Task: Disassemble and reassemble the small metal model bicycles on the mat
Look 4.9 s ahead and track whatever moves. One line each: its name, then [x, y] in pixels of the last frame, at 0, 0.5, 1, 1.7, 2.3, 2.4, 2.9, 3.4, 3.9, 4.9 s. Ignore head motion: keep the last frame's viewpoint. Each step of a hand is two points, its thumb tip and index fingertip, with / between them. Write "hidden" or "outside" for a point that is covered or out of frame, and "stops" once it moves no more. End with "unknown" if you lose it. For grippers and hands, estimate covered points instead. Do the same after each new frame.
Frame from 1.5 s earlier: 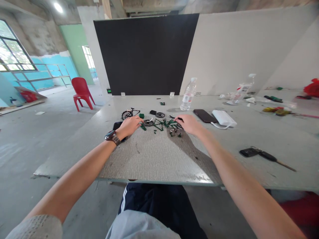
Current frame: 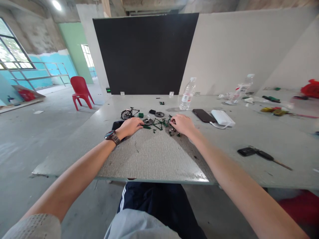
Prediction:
green model bicycle fork: hidden hidden [174, 113] [155, 123] [151, 127] [152, 129] stops
small black screwdriver: hidden hidden hidden hidden [169, 121] [169, 121] [178, 117] [175, 123] [190, 119] hidden
left hand: [143, 126]/[144, 126] [143, 126]/[145, 126] [144, 126]/[145, 125] [153, 123]/[153, 121] [152, 127]/[153, 126] [152, 130]/[154, 129] [147, 127]/[150, 121] [147, 128]/[149, 124] stops
right hand: [171, 122]/[172, 123] [175, 118]/[172, 120] [181, 113]/[178, 113] [156, 123]/[156, 124] [163, 120]/[162, 122] [163, 120]/[162, 122] [173, 117]/[170, 118] [169, 124]/[168, 126] [189, 120]/[186, 121] [180, 119]/[176, 115]

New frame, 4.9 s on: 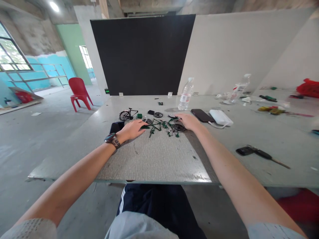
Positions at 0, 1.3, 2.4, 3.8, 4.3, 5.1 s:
black model bicycle fork: hidden [167, 116] [147, 121] [153, 123] stops
left hand: [145, 129]/[148, 124] [149, 123]/[149, 123] [143, 115]/[143, 118] [155, 126]/[153, 124] stops
right hand: [179, 119]/[175, 115] [169, 118]/[168, 118] [161, 117]/[163, 123] [154, 123]/[154, 124] [153, 123]/[156, 125] [154, 121]/[157, 124]

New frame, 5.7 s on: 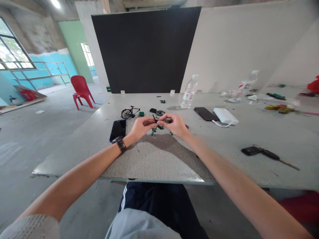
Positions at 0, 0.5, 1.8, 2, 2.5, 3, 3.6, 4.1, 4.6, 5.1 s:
small black screwdriver: [168, 120] [171, 117] [180, 117] [179, 117] [166, 120] [167, 119] hidden hidden hidden hidden
left hand: [159, 125]/[158, 123] [156, 122]/[155, 122] [153, 119]/[151, 121] [153, 119]/[152, 120] [156, 124]/[155, 126] [159, 124]/[153, 129] [154, 119]/[153, 123] stops
right hand: [156, 121]/[158, 123] [161, 114]/[160, 121] [178, 118]/[174, 118] [177, 117]/[172, 118] [156, 118]/[154, 119] [157, 117]/[159, 124] [170, 120]/[167, 123] [167, 124]/[164, 126] stops

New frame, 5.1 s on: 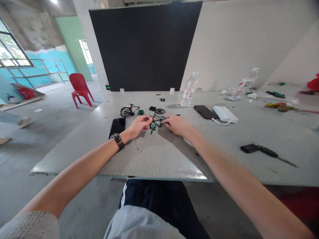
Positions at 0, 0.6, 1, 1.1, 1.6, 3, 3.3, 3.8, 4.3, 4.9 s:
right hand: [165, 123]/[162, 124] [166, 123]/[161, 124] [166, 123]/[162, 124] [166, 123]/[162, 124] [162, 117]/[159, 118] [157, 118]/[155, 119] stops

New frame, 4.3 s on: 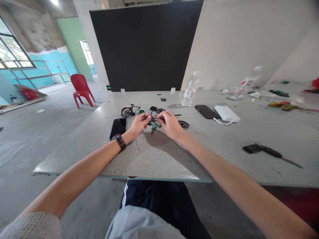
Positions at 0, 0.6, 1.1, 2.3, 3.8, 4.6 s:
left hand: [153, 116]/[151, 119] [153, 116]/[151, 119] [153, 117]/[152, 119] [152, 118]/[150, 118] [152, 113]/[151, 113] [129, 110]/[126, 109]
right hand: [157, 119]/[157, 120] [157, 118]/[157, 120] [159, 116]/[158, 118] [181, 123]/[181, 119] [159, 117]/[157, 113] [158, 120]/[157, 118]

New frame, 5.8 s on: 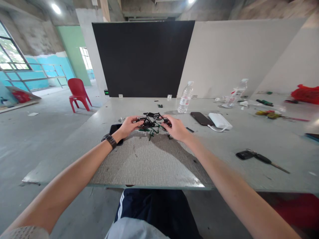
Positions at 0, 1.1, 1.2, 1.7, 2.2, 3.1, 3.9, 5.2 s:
black model bicycle: [149, 122] [148, 129] [149, 130] [147, 133] [143, 135] [141, 135] [145, 132] [145, 133]
left hand: [145, 121]/[146, 120] [151, 132]/[153, 126] [151, 133]/[153, 126] [155, 130]/[154, 130] [154, 132]/[151, 133] [152, 129]/[144, 132] [145, 134]/[139, 136] [144, 135]/[140, 136]
right hand: [161, 123]/[160, 118] [156, 124]/[158, 119] [155, 125]/[159, 120] [153, 127]/[159, 121] [151, 128]/[160, 123] [153, 124]/[153, 122] [167, 123]/[164, 123] [158, 124]/[156, 125]

